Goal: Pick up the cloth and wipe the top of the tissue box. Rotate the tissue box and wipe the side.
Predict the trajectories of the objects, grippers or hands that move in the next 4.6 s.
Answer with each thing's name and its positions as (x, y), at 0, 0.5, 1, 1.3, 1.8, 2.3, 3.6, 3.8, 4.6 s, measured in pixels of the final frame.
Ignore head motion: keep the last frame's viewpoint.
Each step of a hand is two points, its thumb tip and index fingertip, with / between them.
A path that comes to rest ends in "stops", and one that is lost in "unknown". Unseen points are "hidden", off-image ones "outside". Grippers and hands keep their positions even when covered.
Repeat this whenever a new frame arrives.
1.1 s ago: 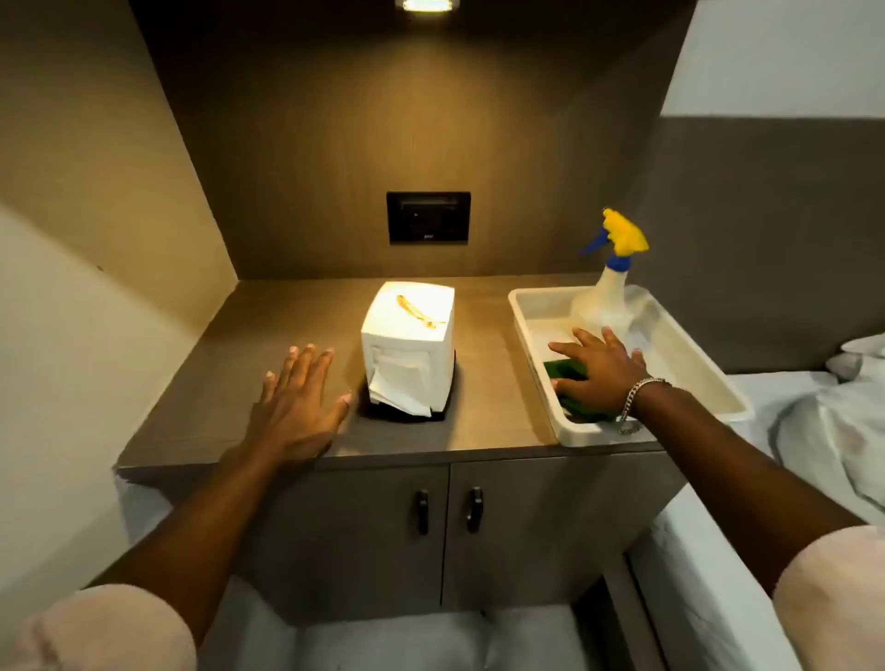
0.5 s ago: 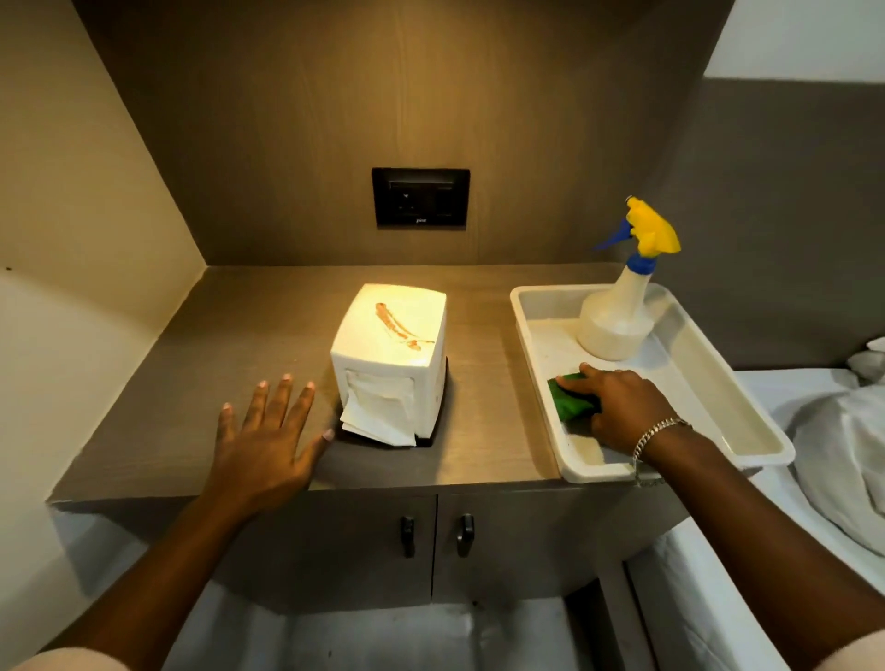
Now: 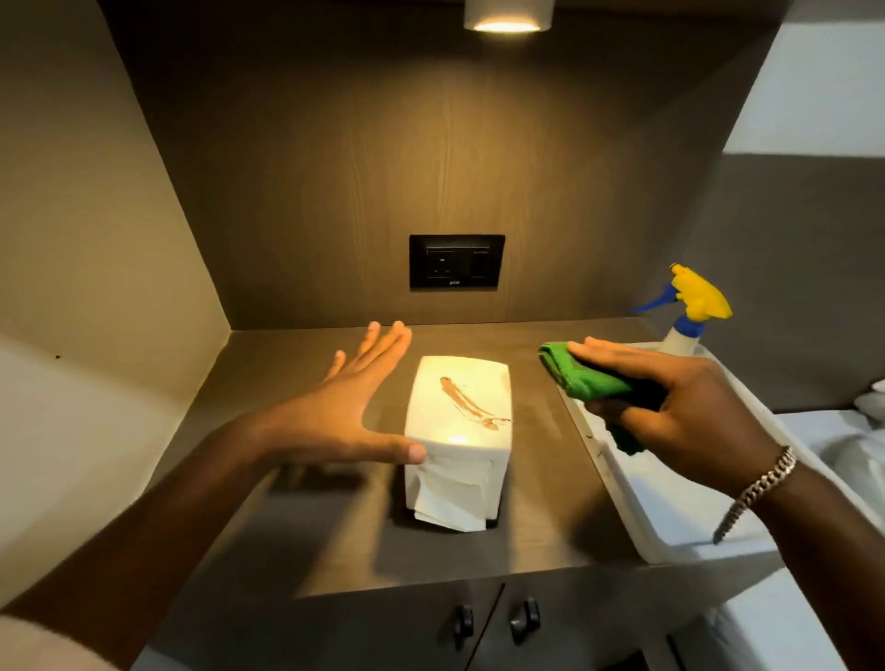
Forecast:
green cloth: (592, 383) (458, 407) (470, 391) (460, 380) (488, 375) (616, 508) (454, 506) (491, 481) (571, 586)
white tissue box: (459, 440) (457, 445) (459, 440) (460, 439) (462, 437) (465, 448) (438, 451) (428, 450) (445, 452)
left hand: (424, 455)/(413, 325) (419, 440)/(437, 346) (420, 435)/(440, 344) (422, 436)/(440, 344) (419, 438)/(428, 340) (468, 465)/(515, 366) (456, 398)/(472, 353) (457, 396)/(471, 351) (456, 472)/(467, 358)
right hand: (599, 412)/(576, 341) (488, 421)/(441, 374) (488, 406)/(448, 362) (471, 389)/(442, 350) (491, 391)/(481, 362) (643, 515)/(619, 469) (447, 529)/(452, 473) (485, 484)/(503, 442) (546, 573)/(568, 528)

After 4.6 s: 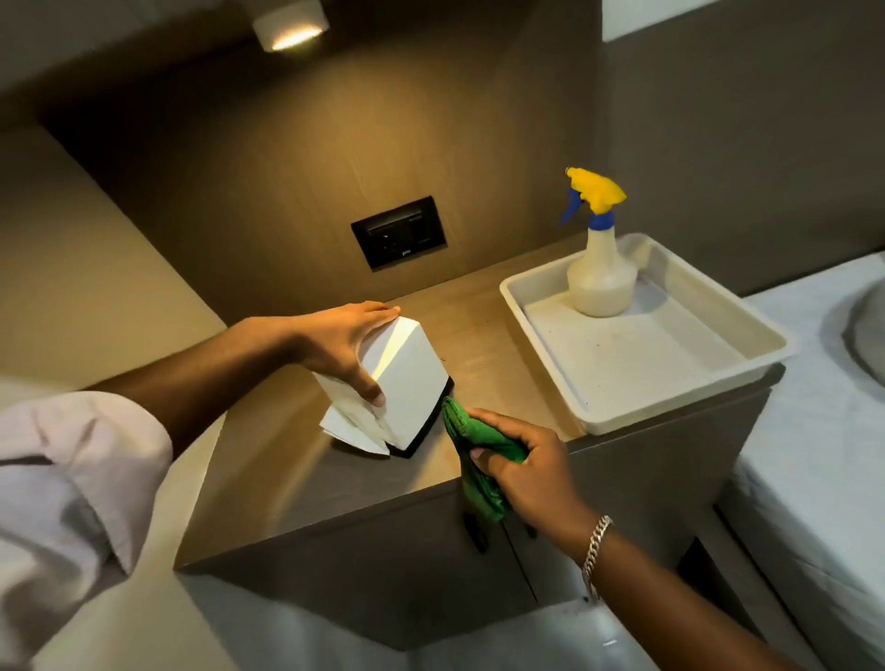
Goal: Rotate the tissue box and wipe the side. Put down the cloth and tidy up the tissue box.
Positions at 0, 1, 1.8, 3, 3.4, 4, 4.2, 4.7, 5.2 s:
green cloth: (478, 454) (612, 394) (534, 386) (279, 433) (174, 452) (539, 317) (558, 349) (618, 333) (618, 333)
white tissue box: (390, 387) (417, 366) (415, 376) (395, 389) (397, 383) (406, 380) (411, 372) (412, 361) (407, 362)
left hand: (388, 396)/(399, 310) (457, 314)/(373, 334) (416, 352)/(397, 330) (410, 349)/(443, 310) (408, 346)/(439, 308) (444, 345)/(433, 293) (461, 340)/(424, 295) (444, 331)/(395, 290) (419, 376)/(379, 370)
right hand: (475, 454)/(463, 411) (503, 431)/(492, 384) (462, 415)/(469, 370) (420, 429)/(440, 391) (323, 473)/(327, 425) (603, 336)/(584, 304) (588, 378)/(563, 345) (565, 356)/(556, 316) (425, 266)/(429, 329)

